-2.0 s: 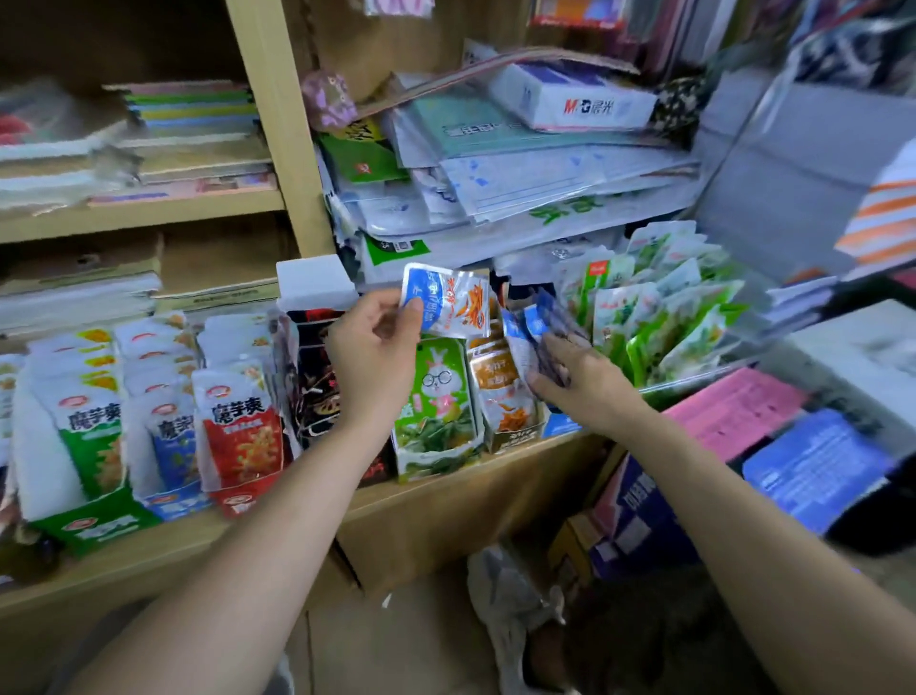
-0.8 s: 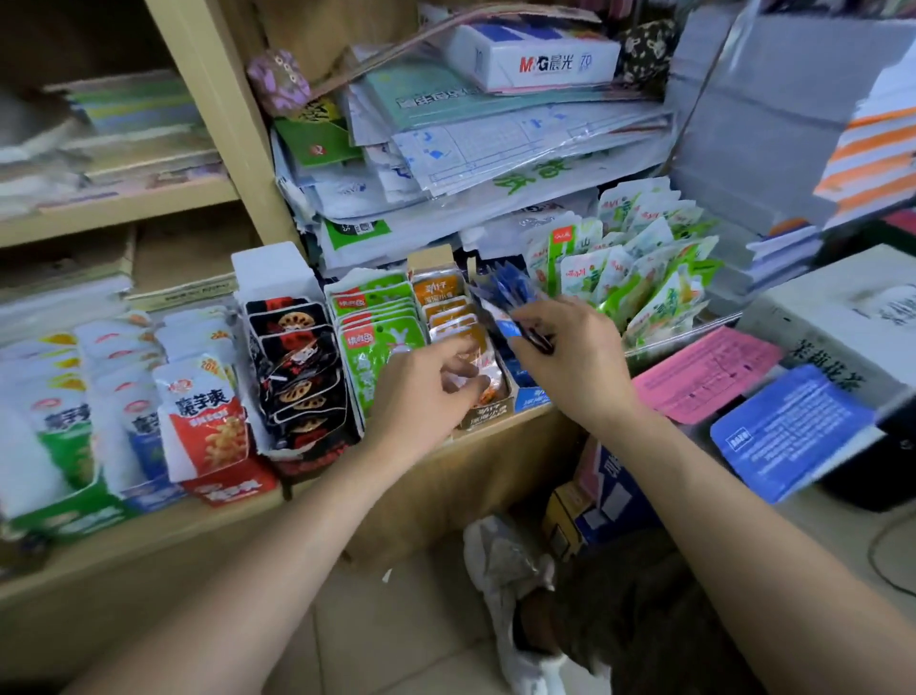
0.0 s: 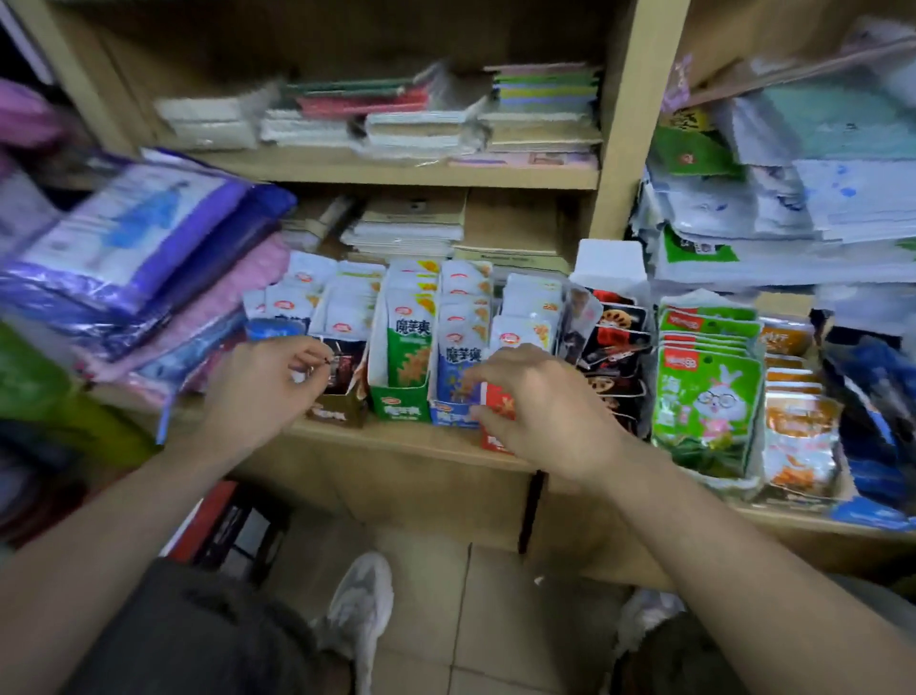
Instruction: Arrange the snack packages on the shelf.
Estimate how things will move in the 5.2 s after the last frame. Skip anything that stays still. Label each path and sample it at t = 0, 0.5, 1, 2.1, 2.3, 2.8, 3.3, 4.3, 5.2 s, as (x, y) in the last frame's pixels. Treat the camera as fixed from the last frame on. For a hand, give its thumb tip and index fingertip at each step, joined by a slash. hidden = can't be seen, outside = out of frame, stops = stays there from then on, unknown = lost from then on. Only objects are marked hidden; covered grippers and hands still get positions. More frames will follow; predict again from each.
black snack packet: (341, 365) (341, 365) (294, 299) (435, 280) (441, 281) (440, 282) (438, 282) (521, 267) (673, 292)
bunch of red and white snack packets: hidden hidden (337, 356) (337, 356) (330, 340) (312, 314) (333, 354) (372, 285) (509, 371)
left hand: (324, 369)/(329, 360) (323, 369)/(317, 337) (286, 310)/(259, 299) (346, 340)/(333, 307) (326, 294)/(308, 296) (300, 274)/(308, 265) (338, 334)/(344, 313) (329, 252)/(321, 254) (504, 330)/(499, 330)
right hand: (475, 405)/(470, 379) (394, 369)/(390, 323) (403, 358)/(398, 329) (439, 280)/(455, 263) (443, 283)/(461, 262) (444, 285)/(461, 264) (444, 285)/(460, 263) (526, 272)/(545, 258) (680, 293)/(705, 286)

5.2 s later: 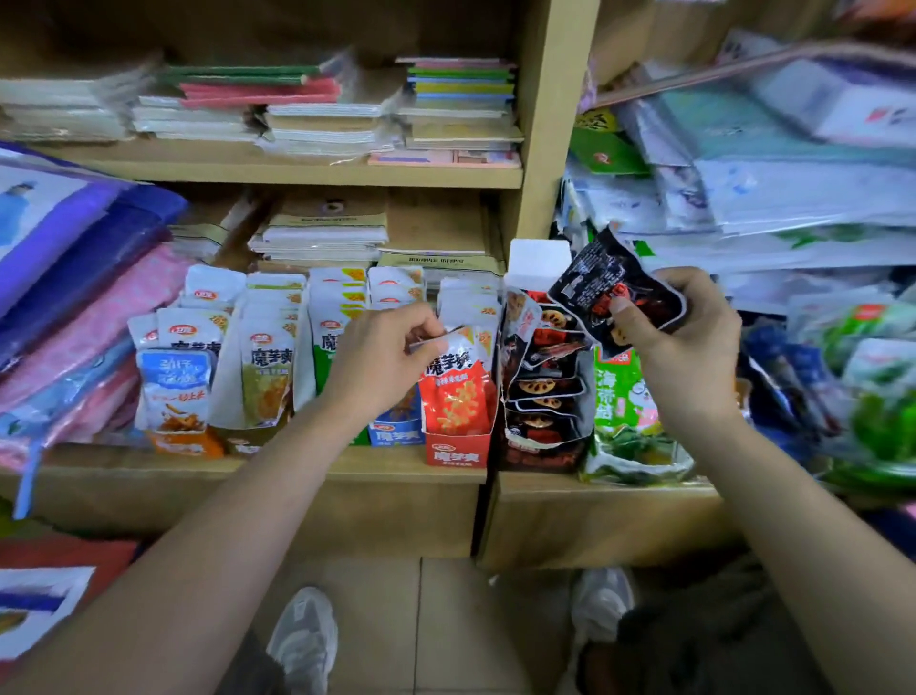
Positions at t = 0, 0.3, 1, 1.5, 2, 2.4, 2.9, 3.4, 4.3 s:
black snack packet: (615, 294) (550, 381) (528, 388) (548, 395) (548, 403) stops
bunch of blue and white snack packets: (176, 390) (176, 390) (176, 390) (176, 390) (176, 390) (176, 390) (170, 395) (150, 417) (218, 340)
left hand: (446, 340)/(441, 341) (460, 357)/(452, 357) (453, 364)/(455, 360) (439, 375)/(446, 353) (429, 410)/(432, 335) (199, 379)/(202, 343) (178, 390)/(163, 365) (144, 423)/(132, 407) (181, 318)/(178, 343)
right hand: (620, 294)/(643, 286) (557, 394)/(558, 369) (542, 414)/(541, 382) (501, 449)/(522, 433) (471, 420)/(467, 393) (335, 425)/(323, 378) (265, 447)/(279, 419) (258, 447)/(281, 428) (243, 386)/(271, 303)

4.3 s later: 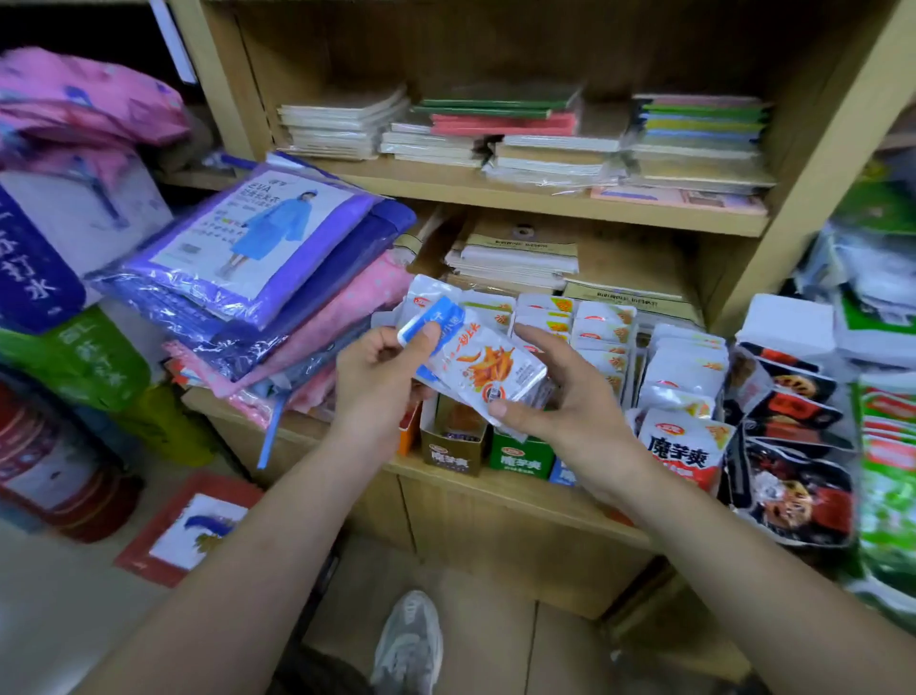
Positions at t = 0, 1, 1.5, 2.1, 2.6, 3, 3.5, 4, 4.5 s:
bunch of blue and white snack packets: (469, 355) outside outside outside outside outside outside outside outside
blue and white snack packet: (484, 375) outside outside outside outside outside outside hidden hidden
left hand: (430, 327)/(423, 349) (908, 396)/(902, 356) outside outside outside outside outside outside (585, 449)/(578, 436)
right hand: (488, 405)/(514, 327) outside outside outside outside outside outside outside (814, 493)/(801, 443)

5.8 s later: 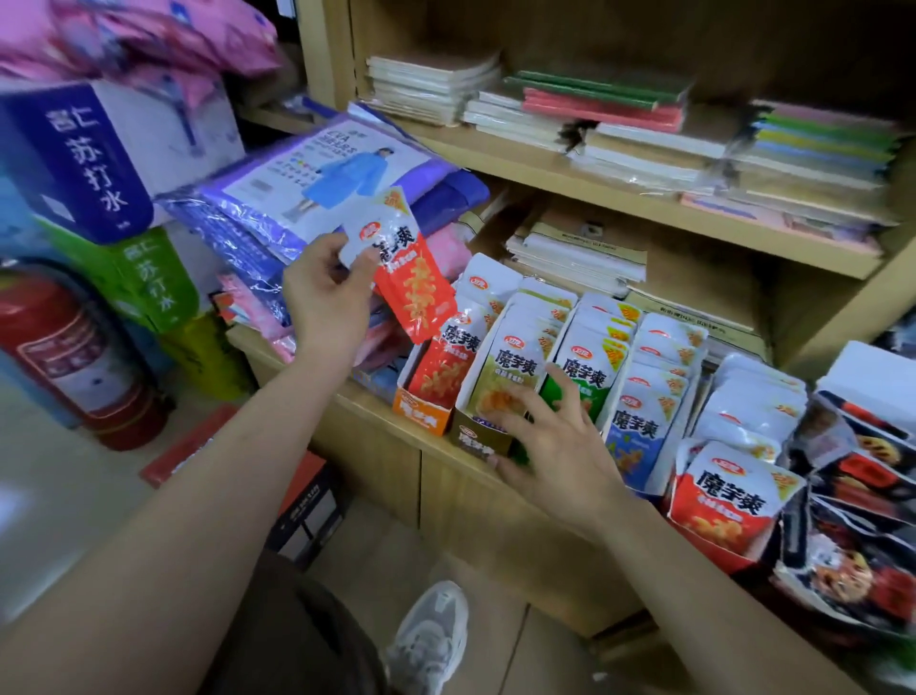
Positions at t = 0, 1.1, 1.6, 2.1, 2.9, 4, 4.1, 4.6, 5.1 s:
red and white snack packets: (402, 267) (616, 353) (610, 364) (797, 348) outside (765, 507) (759, 510) (733, 488) (733, 492)
red and white snack packets: (448, 355) (448, 355) (430, 322) (505, 328) (737, 500) hidden hidden hidden hidden
left hand: (371, 248)/(360, 246) (474, 357)/(469, 273) (441, 303)/(421, 269) (502, 287)/(488, 264) (761, 499)/(767, 455) (737, 470)/(761, 455) (731, 480)/(752, 456) (635, 438)/(653, 396) (565, 500)/(582, 437)
right hand: (489, 459)/(487, 416) (611, 368)/(623, 357) (607, 377)/(620, 362) (773, 368)/(798, 361) outside (807, 512)/(858, 437) (791, 520)/(825, 448) (748, 525)/(764, 483) (646, 513)/(674, 426)

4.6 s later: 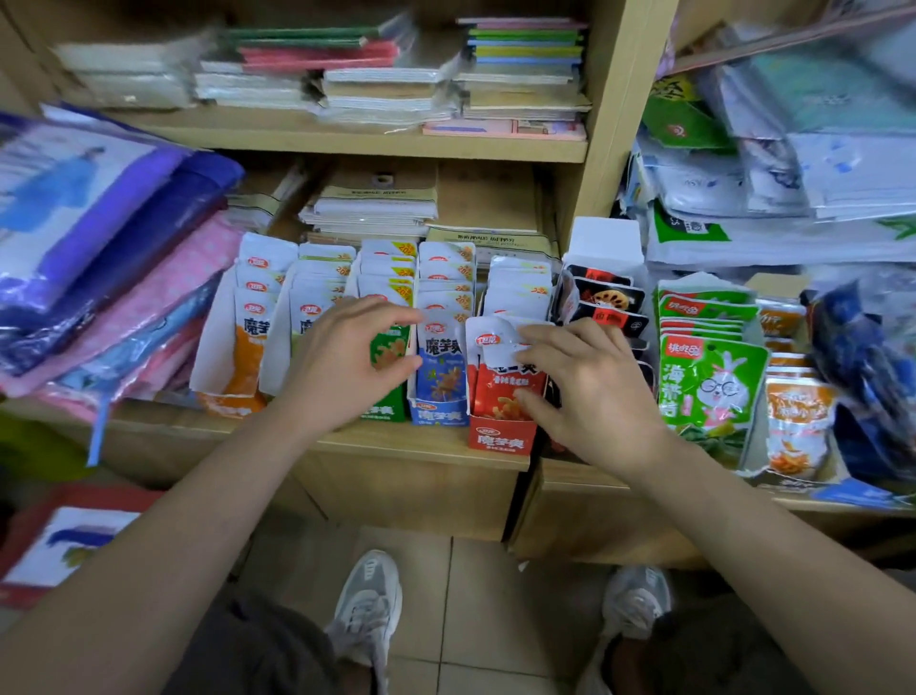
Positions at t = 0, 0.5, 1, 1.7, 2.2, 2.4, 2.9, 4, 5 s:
left hand: (417, 359)/(421, 316) (384, 436)/(386, 375) (382, 412)/(381, 380) (501, 358)/(486, 303) (498, 339)/(492, 319) (500, 338)/(508, 294) (798, 491)/(820, 469) outside outside
right hand: (523, 395)/(525, 356) (451, 418)/(456, 336) (489, 386)/(474, 309) (551, 373)/(548, 325) (547, 420)/(539, 345) (647, 461)/(636, 431) outside outside outside

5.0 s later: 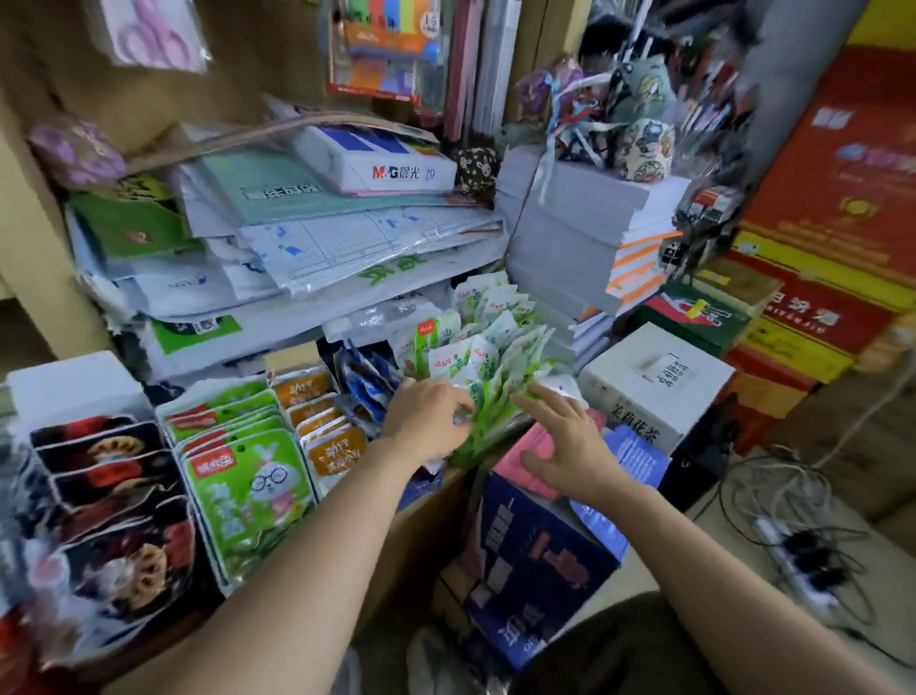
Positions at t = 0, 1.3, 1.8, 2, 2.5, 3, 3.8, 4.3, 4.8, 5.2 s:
green and white snack packet: (458, 367) (464, 349) (445, 344) (435, 337) (458, 338) (448, 339) (430, 340) hidden hidden hidden
green and white snack packet: hidden (504, 343) (504, 343) (504, 343) (504, 343) (504, 347) (442, 356) (450, 352) (449, 343) (448, 336)
bunch of green and white snack packets: (522, 390) (501, 402) (497, 401) (488, 398) (485, 403) (487, 406) (489, 402) (488, 407) (491, 416) (491, 415)
left hand: (473, 417)/(475, 402) (497, 347)/(476, 320) (440, 337)/(441, 329) (429, 329)/(430, 317) (451, 332)/(460, 301) (495, 353)/(491, 338) (437, 369)/(407, 375) (461, 357)/(451, 321) (467, 348)/(488, 328) (479, 382)/(460, 387)
right hand: (526, 457)/(512, 395) (508, 396)/(502, 389) (506, 389)/(499, 383) (502, 389)/(496, 381) (501, 391)/(496, 381) (504, 393)/(501, 381) (500, 391)/(498, 381) (498, 401)/(496, 395) (504, 406)/(505, 398) (505, 405)/(500, 391)

